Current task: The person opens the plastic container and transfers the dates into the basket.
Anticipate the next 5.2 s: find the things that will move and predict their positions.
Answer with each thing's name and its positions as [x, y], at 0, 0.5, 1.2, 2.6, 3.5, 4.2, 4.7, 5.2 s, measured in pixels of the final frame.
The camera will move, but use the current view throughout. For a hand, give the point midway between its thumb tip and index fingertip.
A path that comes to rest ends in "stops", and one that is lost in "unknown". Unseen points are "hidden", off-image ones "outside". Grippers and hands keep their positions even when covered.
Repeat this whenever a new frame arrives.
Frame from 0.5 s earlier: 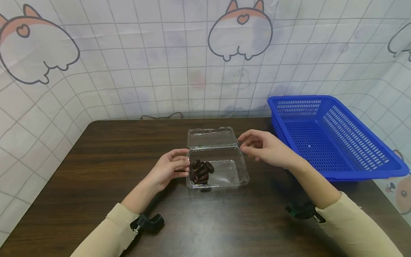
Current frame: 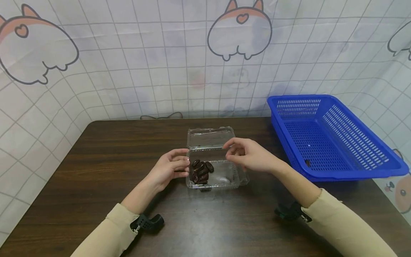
dark brown date: [209, 167] [209, 167] [209, 167] [211, 165] [214, 157] [230, 149] [243, 145] [257, 141]
right hand: [223, 153] [215, 157] [209, 162] [210, 164] [214, 155] [229, 148] [241, 144] [254, 140]

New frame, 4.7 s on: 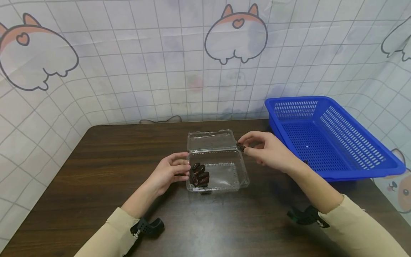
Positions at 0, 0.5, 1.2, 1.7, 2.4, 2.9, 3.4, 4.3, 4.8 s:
dark brown date: [241, 147] [255, 143] [274, 137] [288, 138] [302, 141] [304, 147] hidden hidden hidden
right hand: [239, 146] [252, 142] [271, 136] [285, 137] [298, 140] [302, 141] [297, 137] [249, 146] [230, 157]

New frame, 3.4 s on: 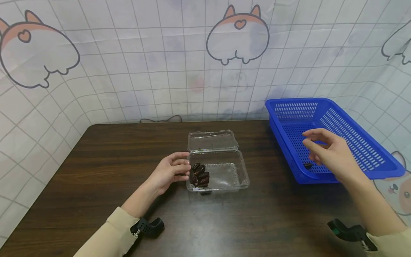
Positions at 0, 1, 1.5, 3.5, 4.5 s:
right hand: [298, 138] [249, 146] [230, 157] [204, 171] [207, 174]

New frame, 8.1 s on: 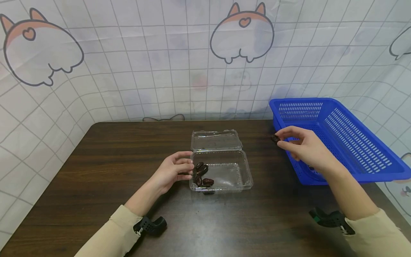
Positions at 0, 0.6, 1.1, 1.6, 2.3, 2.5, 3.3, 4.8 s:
dark brown date: [275, 138] [285, 136] [295, 135] [305, 138] [307, 144] hidden hidden hidden
right hand: [273, 139] [282, 137] [293, 135] [302, 137] [305, 141] [304, 142] [278, 142] [221, 165]

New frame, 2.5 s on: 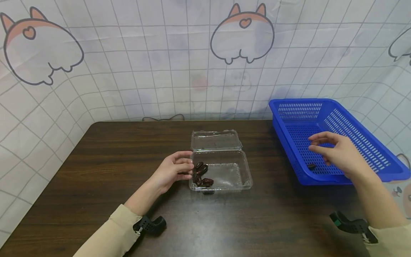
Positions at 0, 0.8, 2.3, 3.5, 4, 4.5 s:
right hand: [304, 143] [277, 142] [221, 165] [209, 177] stops

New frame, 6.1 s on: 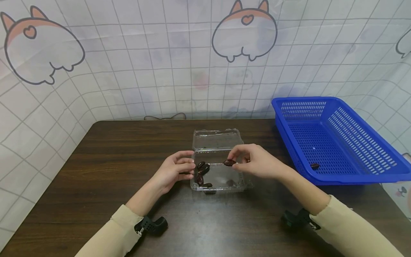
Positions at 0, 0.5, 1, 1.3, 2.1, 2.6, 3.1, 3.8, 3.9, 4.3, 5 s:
dark brown date: [230, 163] [241, 157] [255, 150] [262, 145] [281, 139] [293, 138] [306, 140] hidden hidden hidden hidden
right hand: [229, 163] [239, 158] [253, 150] [260, 146] [278, 139] [291, 139] [304, 141] [306, 142] [306, 142] [292, 141] [254, 151]

